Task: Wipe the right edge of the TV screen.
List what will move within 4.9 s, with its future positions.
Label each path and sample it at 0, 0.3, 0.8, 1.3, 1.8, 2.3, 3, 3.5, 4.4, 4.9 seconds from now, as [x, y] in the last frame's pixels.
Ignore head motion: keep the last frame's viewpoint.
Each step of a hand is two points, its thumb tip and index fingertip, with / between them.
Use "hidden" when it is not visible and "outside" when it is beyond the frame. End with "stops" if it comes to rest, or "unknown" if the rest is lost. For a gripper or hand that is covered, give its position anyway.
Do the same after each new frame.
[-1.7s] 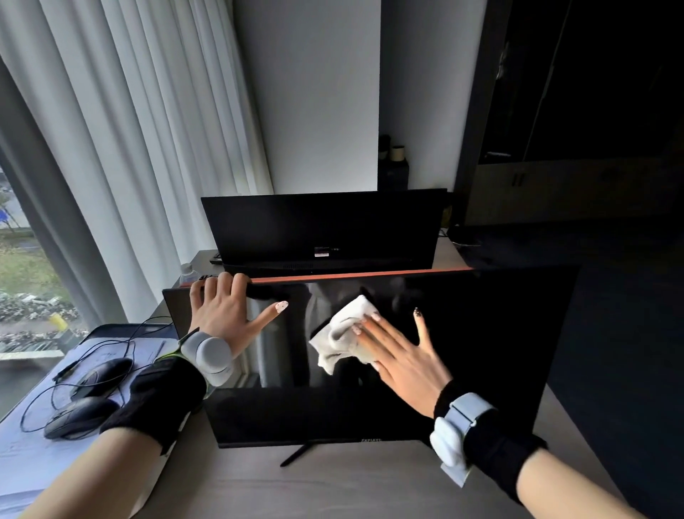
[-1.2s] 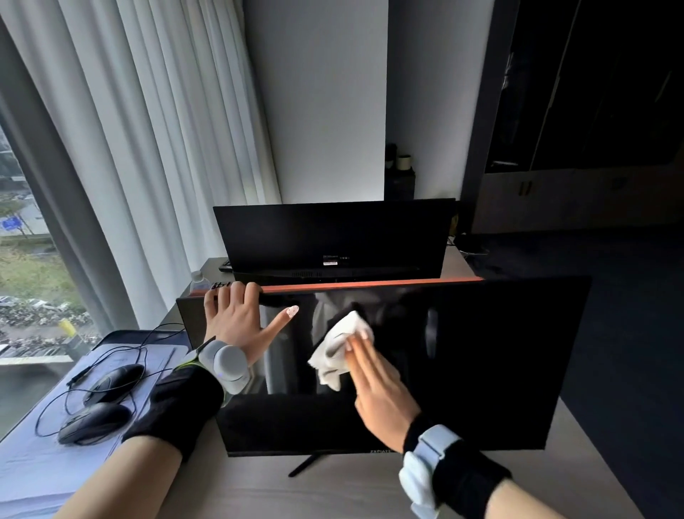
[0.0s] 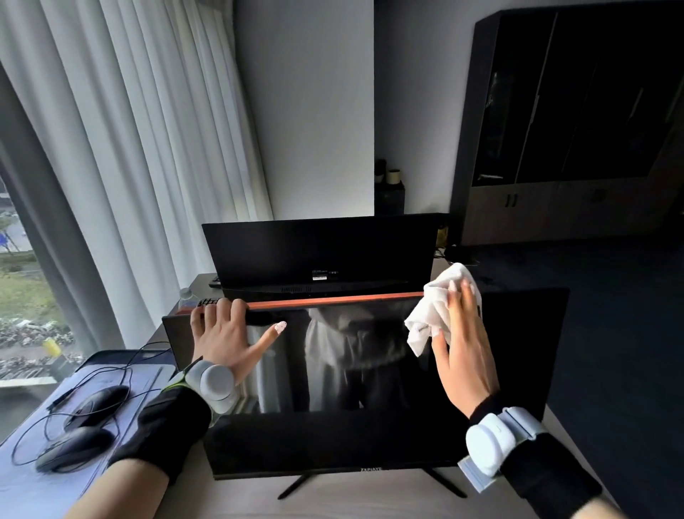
white cleaning cloth: [440, 305] [401, 306] [302, 314] [454, 310] [477, 307] [278, 315] [387, 313] [515, 306] [565, 382] [574, 338]
left hand: [278, 322]/[244, 321] [279, 321]/[244, 321] [286, 347]/[252, 310] [292, 355]/[247, 313] [291, 355]/[246, 314] [262, 337]/[242, 293] [287, 356]/[245, 315] [301, 358]/[251, 310] [563, 335]/[529, 283] [561, 329]/[528, 290]
right hand: [434, 327]/[453, 285] [377, 316]/[381, 279] [279, 318]/[273, 283] [435, 315]/[434, 278] [454, 308]/[457, 281] [247, 319]/[248, 278] [375, 316]/[369, 275] [517, 300]/[519, 272] [556, 399]/[563, 411] [592, 315]/[556, 313]

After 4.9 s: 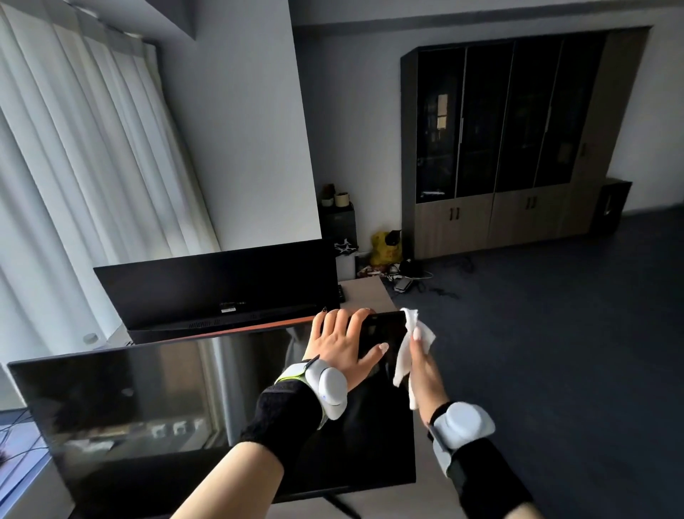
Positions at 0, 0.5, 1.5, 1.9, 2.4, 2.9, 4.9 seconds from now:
white cleaning cloth: [413, 348] [409, 365] [410, 416] [407, 345] [405, 358] [402, 407] [408, 399]
left hand: [384, 341]/[366, 307] [374, 341]/[362, 304] [372, 346]/[363, 306] stops
right hand: [417, 325]/[405, 324] [415, 341]/[404, 355] [421, 389]/[398, 407] [418, 333]/[411, 335] [417, 344]/[397, 354] [402, 388]/[395, 392] [415, 374]/[410, 381]

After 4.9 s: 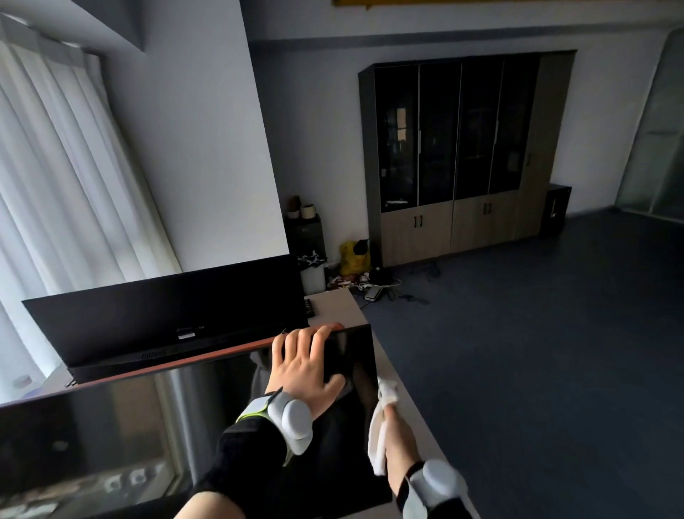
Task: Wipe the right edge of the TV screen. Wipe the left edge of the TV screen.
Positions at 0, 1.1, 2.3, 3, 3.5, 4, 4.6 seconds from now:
white cleaning cloth: [381, 419] [383, 419] [381, 348] [343, 334] [305, 340] [149, 376] outside
left hand: [339, 372]/[328, 322] [341, 373]/[330, 325] [342, 372]/[332, 324] [348, 366]/[339, 338] [287, 370]/[288, 335] [32, 414]/[41, 386] outside
right hand: [386, 392]/[382, 399] [380, 406]/[380, 410] [378, 353]/[375, 349] [338, 344]/[347, 321] [304, 356]/[315, 332] [163, 382]/[160, 368] [12, 404]/[20, 402]

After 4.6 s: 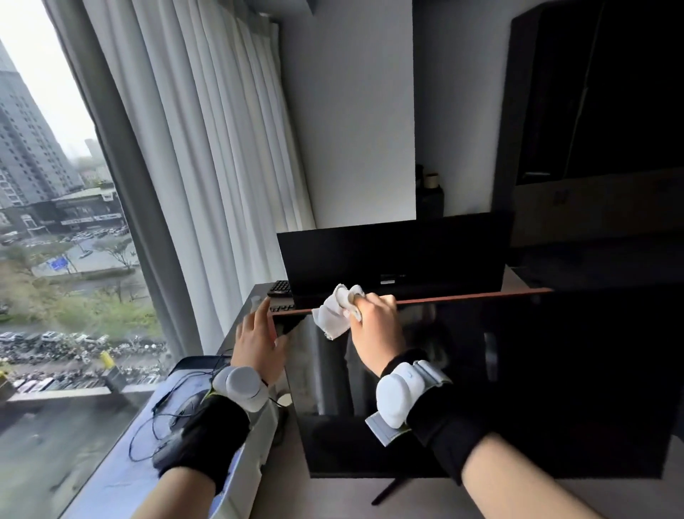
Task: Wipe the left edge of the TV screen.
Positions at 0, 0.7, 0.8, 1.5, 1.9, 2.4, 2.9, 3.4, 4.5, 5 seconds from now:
white cleaning cloth: [338, 310] [386, 304] [452, 299] [368, 316] [309, 398] [321, 352] [431, 336] [600, 339] [400, 426] [343, 361]
left hand: [282, 336]/[267, 299] [287, 351]/[270, 298] [287, 352]/[271, 300] [280, 339]/[301, 304] [288, 322]/[304, 304] [289, 331]/[303, 310] [300, 327]/[303, 311] [307, 326]/[302, 314] [302, 334]/[299, 311] [304, 331]/[300, 311]
right hand: [354, 306]/[350, 306] [405, 303]/[403, 293] [470, 302]/[467, 294] [388, 360]/[364, 325] [345, 431]/[310, 410] [339, 383]/[317, 355] [457, 366]/[435, 334] [579, 372]/[594, 342] [422, 455]/[406, 430] [352, 394]/[342, 364]

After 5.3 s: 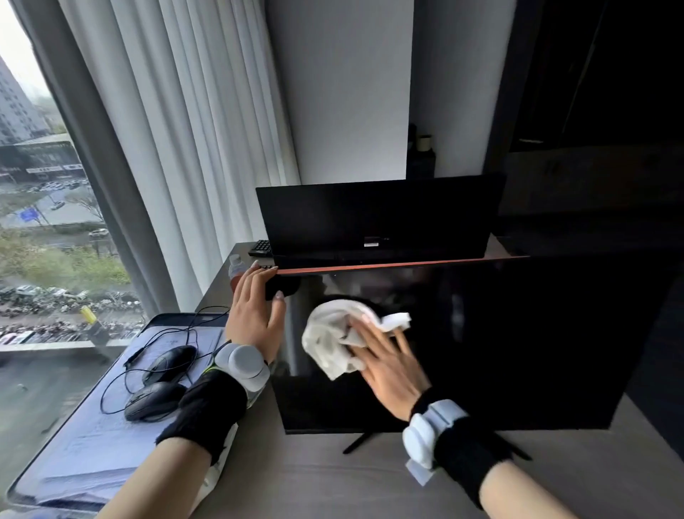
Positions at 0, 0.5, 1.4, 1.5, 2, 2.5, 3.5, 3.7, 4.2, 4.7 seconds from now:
white cleaning cloth: [342, 335] [565, 294] [550, 308] [572, 324] [459, 362] [413, 282] [377, 319] [427, 288] [569, 369] [461, 298]
right hand: [361, 360]/[350, 335] [529, 309]/[551, 292] [517, 319]/[548, 306] [535, 321]/[564, 320] [415, 353]/[436, 357] [375, 293]/[414, 280] [332, 337]/[346, 323] [380, 305]/[402, 287] [521, 342]/[550, 343] [395, 290]/[425, 264]

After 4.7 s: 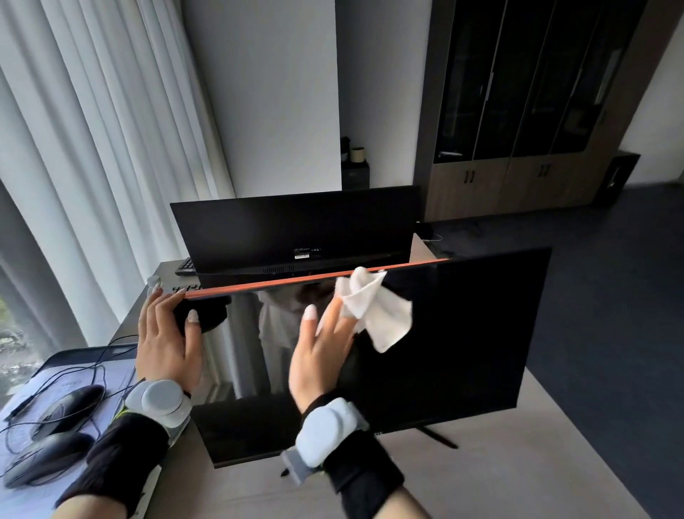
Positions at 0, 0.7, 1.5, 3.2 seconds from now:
white cleaning cloth: [374, 306] [415, 378] [464, 312] [474, 451]
left hand: [191, 312]/[181, 293] [191, 311]/[182, 294] [192, 310]/[182, 292] [202, 303]/[186, 294]
right hand: [311, 304]/[340, 275] [354, 367]/[384, 347] [422, 313]/[445, 285] [425, 435]/[425, 417]

